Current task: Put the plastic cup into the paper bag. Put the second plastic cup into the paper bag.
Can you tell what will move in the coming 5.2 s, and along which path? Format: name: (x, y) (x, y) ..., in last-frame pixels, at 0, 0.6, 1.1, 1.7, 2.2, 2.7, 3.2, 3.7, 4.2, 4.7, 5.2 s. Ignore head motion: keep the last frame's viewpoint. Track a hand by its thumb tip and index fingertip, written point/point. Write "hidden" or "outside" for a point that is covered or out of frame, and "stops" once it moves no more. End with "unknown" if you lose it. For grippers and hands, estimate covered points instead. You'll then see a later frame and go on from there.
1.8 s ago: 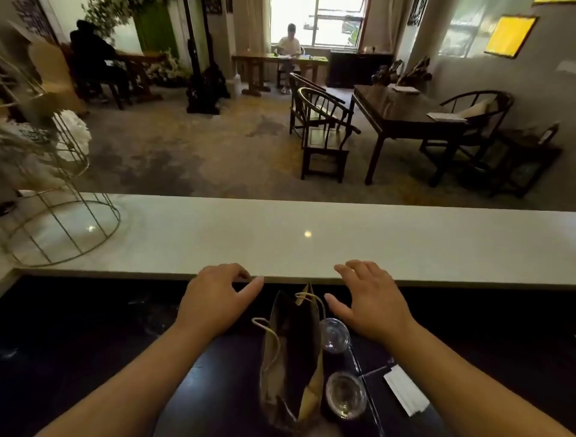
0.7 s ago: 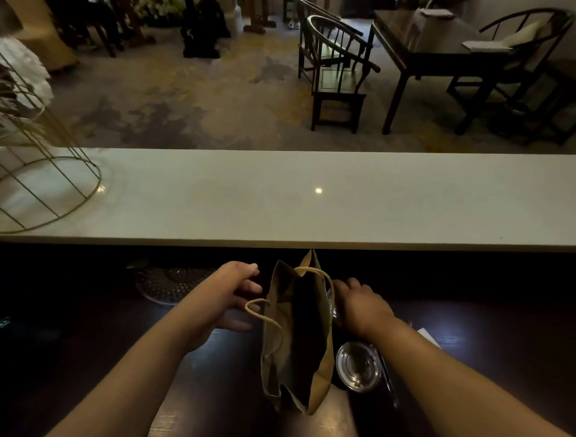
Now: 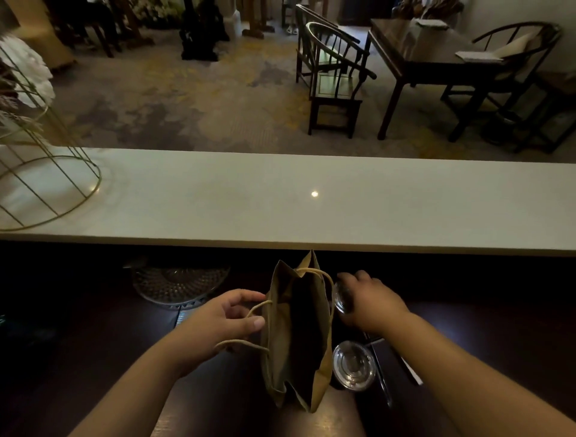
brown paper bag: (298, 333) (299, 339) (295, 366) (294, 348) (292, 342) (297, 343) (298, 337) (297, 336) (297, 337) (297, 339) (294, 361)
clear lidded plastic cup: (343, 298) (386, 300) (277, 340) (278, 319) (283, 317) (288, 315) stops
clear lidded plastic cup: (354, 365) (354, 365) (354, 365) (354, 365) (354, 365) (354, 365) (354, 365) (343, 364) (342, 364) (347, 325) (285, 330)
left hand: (261, 323)/(266, 300) (280, 328)/(274, 320) (271, 324)/(265, 342) (264, 317)/(255, 341) (263, 320)/(248, 343) (278, 321)/(262, 334) (271, 324)/(265, 333) (272, 323)/(265, 334) (271, 323)/(271, 334) (271, 325)/(267, 337) (273, 322)/(261, 338)
right hand: (340, 316)/(339, 271) (376, 332)/(356, 240) (291, 367)/(272, 286) (287, 328)/(283, 288) (294, 308)/(289, 286) (291, 301)/(286, 287) (343, 292)/(360, 298) (346, 392)/(341, 335) (349, 394)/(343, 340) (352, 387)/(322, 287) (297, 362)/(277, 298)

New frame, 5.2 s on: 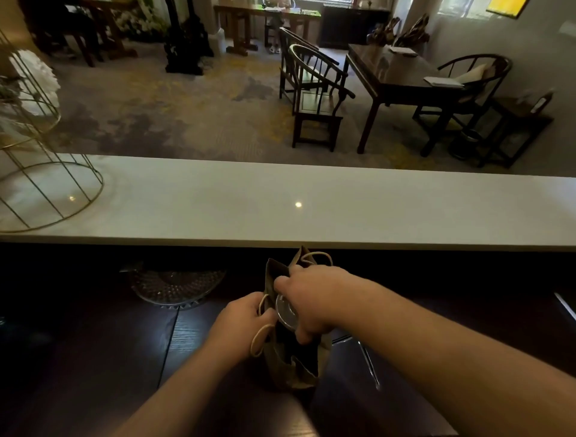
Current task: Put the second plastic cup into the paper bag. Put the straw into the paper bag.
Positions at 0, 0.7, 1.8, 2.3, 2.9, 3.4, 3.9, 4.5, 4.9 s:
brown paper bag: (295, 342) (297, 321) (298, 326) (298, 321) (299, 319) (297, 319) (298, 317) (297, 321) (292, 323)
clear lidded plastic cup: (288, 312) hidden hidden hidden (293, 352) stops
wrapped black straw: (342, 340) (342, 340) (342, 340) (342, 340) (342, 340) (346, 337) (366, 312) (385, 249) (285, 296)
left hand: (276, 307)/(266, 321) (273, 309)/(264, 323) (281, 318)/(271, 332) (276, 310)/(267, 326) (275, 307)/(266, 317) (274, 309)/(259, 320) (274, 310)/(262, 320) (274, 311)/(266, 318) (271, 315)/(267, 318)
right hand: (301, 337)/(280, 285) (298, 346)/(284, 313) (280, 338)/(276, 320) (290, 351)/(281, 328) (362, 303)/(365, 305) (354, 333)/(353, 329) (358, 329)/(358, 322) (366, 274)/(363, 263) (290, 321)/(282, 314)

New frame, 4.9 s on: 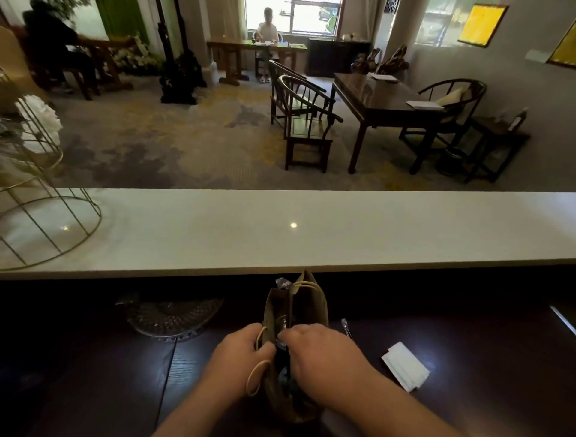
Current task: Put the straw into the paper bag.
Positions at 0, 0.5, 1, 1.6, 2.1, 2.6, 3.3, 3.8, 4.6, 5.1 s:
wrapped black straw: (284, 324) (287, 337) (291, 348) stops
wrapped black straw: (347, 329) (347, 329) (347, 329) (347, 329) (363, 343) (365, 313) (281, 316) (290, 335) (299, 353) (299, 353)
right hand: (290, 350)/(282, 343) (290, 362)/(285, 349) (279, 316)/(278, 317) (361, 351)/(365, 347) (362, 357)/(361, 356) (362, 335)/(365, 323) (291, 331)/(277, 303) (294, 364)/(291, 358) (298, 316)/(297, 316) (389, 364)/(388, 358)

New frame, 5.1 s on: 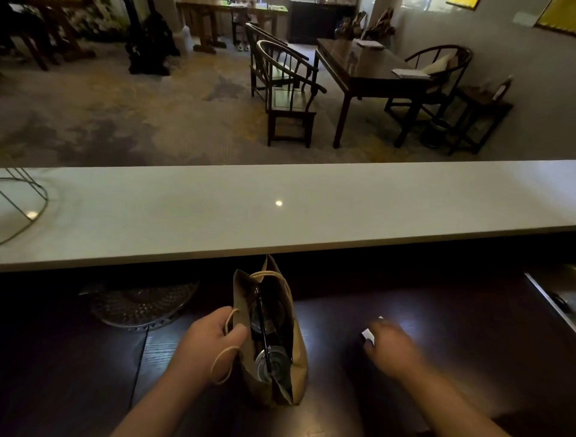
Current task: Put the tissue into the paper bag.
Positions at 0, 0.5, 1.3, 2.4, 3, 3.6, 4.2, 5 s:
brown paper bag: (271, 335) (270, 335) (265, 336) (267, 345) (269, 337) (269, 335) (255, 344) (259, 334)
white folded tissue: (372, 333) (382, 332) (314, 326) (244, 331) hidden hidden (261, 318) (261, 318)
left hand: (244, 324)/(236, 333) (243, 326)/(232, 337) (237, 327)/(232, 337) (241, 326)/(232, 337) (239, 329)/(234, 337) (239, 329)/(233, 338) (243, 310)/(228, 318) (211, 294)/(208, 291)
right hand: (370, 341)/(368, 335) (375, 365)/(368, 345) (320, 335)/(319, 327) (272, 312)/(264, 308) (266, 318)/(269, 310) (257, 328)/(257, 322) (272, 252)/(272, 247) (306, 279)/(310, 286)

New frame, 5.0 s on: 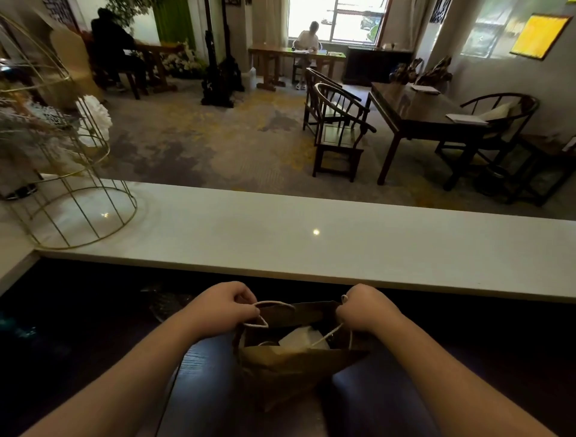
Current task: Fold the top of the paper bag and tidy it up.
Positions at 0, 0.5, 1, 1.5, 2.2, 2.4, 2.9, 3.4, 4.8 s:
left hand: (260, 310)/(257, 307) (255, 326)/(249, 316) (227, 323)/(237, 314) (272, 360)/(260, 307) (258, 334)/(250, 327) (258, 328)/(253, 325) (268, 345)/(261, 329) (266, 360)/(262, 332) (274, 331)/(276, 320)
right hand: (345, 312)/(349, 319) (324, 313)/(341, 315) (353, 318)/(345, 304) (337, 358)/(329, 304) (330, 330)/(350, 332) (338, 339)/(347, 336) (341, 356)/(341, 349) (346, 345)/(347, 340) (323, 328)/(327, 320)

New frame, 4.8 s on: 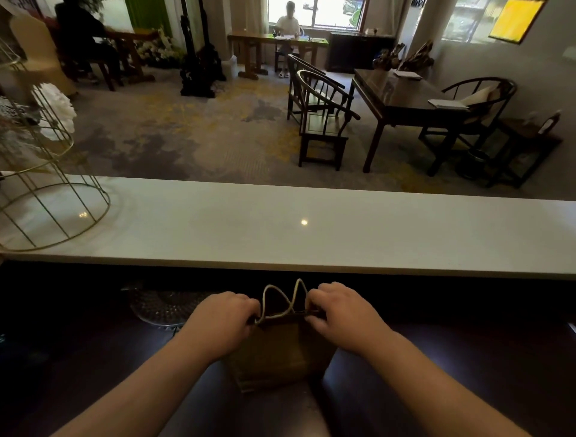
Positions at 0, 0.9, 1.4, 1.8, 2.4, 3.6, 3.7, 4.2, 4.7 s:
brown paper bag: (281, 350) (277, 347) (274, 349) (269, 351) (275, 355) (280, 349) (279, 348) stops
left hand: (256, 323)/(258, 311) (262, 348)/(251, 328) (263, 336)/(254, 313) (257, 325)/(252, 314) (255, 327)/(242, 324) (237, 335)/(229, 337) (234, 337)/(230, 336) (235, 333)/(224, 334) (236, 327)/(231, 330)
right hand: (305, 317)/(309, 309) (296, 332)/(290, 323) (297, 337)/(289, 326) (288, 347)/(289, 332) (283, 321)/(289, 319) (322, 320)/(327, 326) (323, 323)/(327, 326) (327, 326)/(334, 330) (329, 327)/(339, 332)

